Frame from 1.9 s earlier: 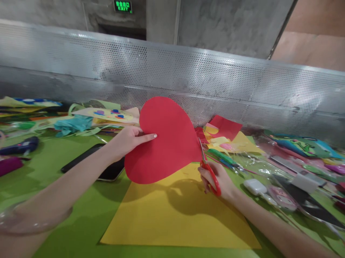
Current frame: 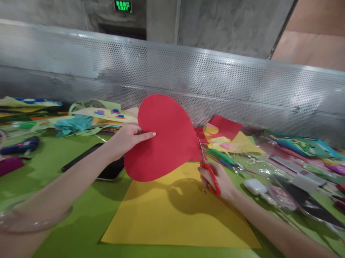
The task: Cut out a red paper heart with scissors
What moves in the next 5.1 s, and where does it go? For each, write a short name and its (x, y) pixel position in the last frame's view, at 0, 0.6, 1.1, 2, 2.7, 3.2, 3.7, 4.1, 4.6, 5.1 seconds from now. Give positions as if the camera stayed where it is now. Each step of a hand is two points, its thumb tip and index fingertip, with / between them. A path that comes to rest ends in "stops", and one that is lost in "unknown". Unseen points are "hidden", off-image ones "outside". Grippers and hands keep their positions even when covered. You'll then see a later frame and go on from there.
red paper heart: (162, 138) (161, 138) (162, 139) (162, 140) (163, 142) (164, 144) stops
left hand: (157, 133)/(155, 137) (156, 133)/(155, 136) (157, 134)/(155, 138) (156, 135)/(156, 139) (158, 137)/(157, 140) (159, 137)/(158, 140) (158, 137)/(158, 140) (158, 138)/(158, 141) (159, 140)/(159, 141) (159, 140)/(159, 143)

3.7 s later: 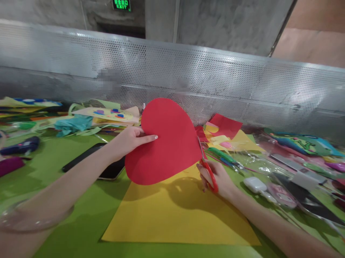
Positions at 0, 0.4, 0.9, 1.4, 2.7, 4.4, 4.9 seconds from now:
red paper heart: (164, 143) (163, 143) (164, 144) (164, 145) (164, 144) (171, 176) (162, 151)
red-handled scissors: (206, 166) (206, 166) (208, 167) (207, 167) (207, 167) (209, 159) (211, 158)
left hand: (158, 136)/(158, 139) (157, 137)/(158, 140) (158, 139)/(158, 141) (159, 139)/(159, 142) (159, 139)/(159, 142) (165, 145)/(165, 151) (158, 137)/(157, 137)
right hand: (195, 166)/(204, 174) (195, 166)/(202, 174) (195, 167)/(203, 173) (196, 168)/(201, 174) (195, 167)/(202, 174) (197, 165)/(199, 168) (201, 160)/(207, 168)

